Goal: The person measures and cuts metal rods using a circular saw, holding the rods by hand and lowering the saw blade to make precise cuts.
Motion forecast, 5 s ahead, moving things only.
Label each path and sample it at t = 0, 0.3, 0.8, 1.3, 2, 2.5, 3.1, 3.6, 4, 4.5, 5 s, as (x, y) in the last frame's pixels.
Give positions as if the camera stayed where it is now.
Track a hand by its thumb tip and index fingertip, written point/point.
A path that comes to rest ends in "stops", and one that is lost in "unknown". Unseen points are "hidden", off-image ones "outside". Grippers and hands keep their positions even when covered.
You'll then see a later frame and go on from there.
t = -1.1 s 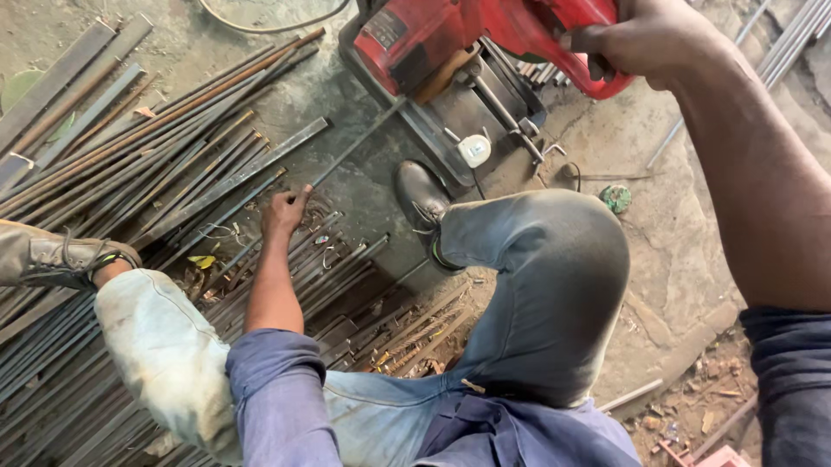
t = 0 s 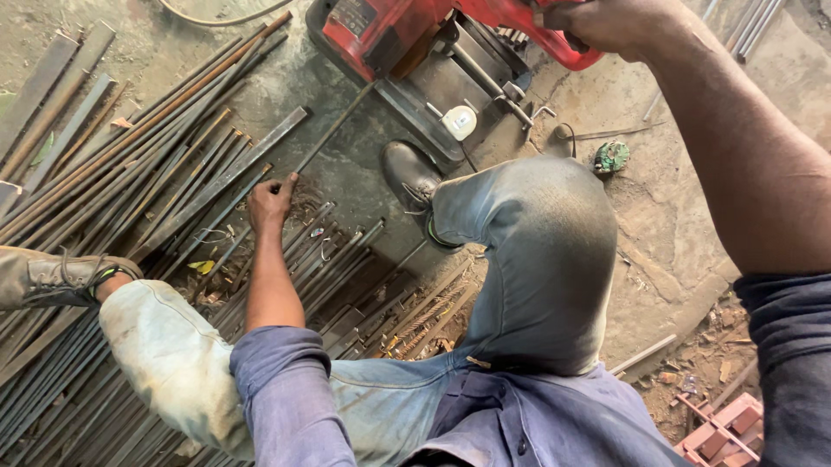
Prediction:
red chop saw: (435, 32) (435, 31) (437, 28) (438, 28) (439, 13) outside outside outside stops
long metal rod: (331, 131) (330, 130) (332, 130) (328, 136) (328, 134) (326, 138) (311, 131) (306, 115) (312, 133) (308, 116) (301, 138)
left hand: (296, 175)/(282, 185) (295, 175)/(283, 186) (296, 175)/(281, 190) (296, 175)/(281, 190) (298, 175)/(283, 190) (295, 175)/(282, 188) (269, 186)/(260, 196) (205, 219)/(193, 230) (211, 231)/(192, 244) (215, 213)/(202, 229) (215, 229)/(201, 252)
right hand: (546, 19)/(565, 29) (549, 25)/(565, 17) (538, 13)/(549, 5) (550, 37)/outside (552, 49)/outside (549, 45)/outside outside outside outside outside outside

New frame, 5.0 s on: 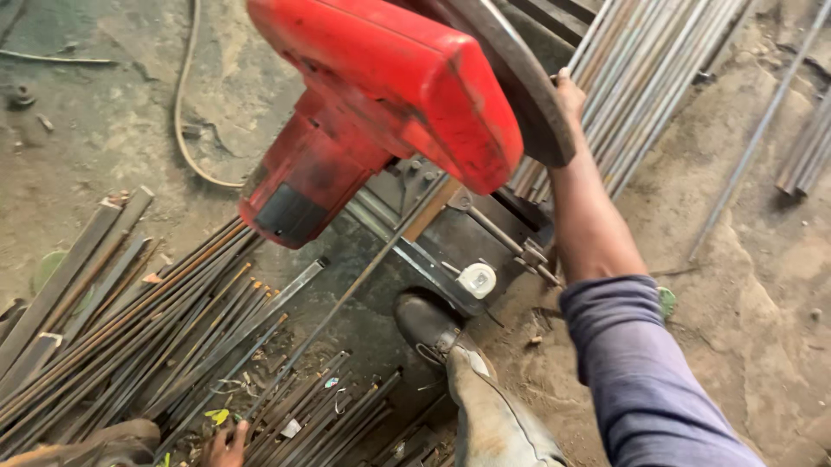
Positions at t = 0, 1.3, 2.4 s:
long metal rod: (340, 302) (370, 312) (325, 367)
white tape measure: (476, 280) (499, 299) hidden
left hand: (256, 404)/(243, 423) (310, 374)/(301, 379) (447, 359)/(443, 331)
right hand: (556, 66)/(546, 80) (499, 328)/(494, 292) (452, 327)/(443, 330)

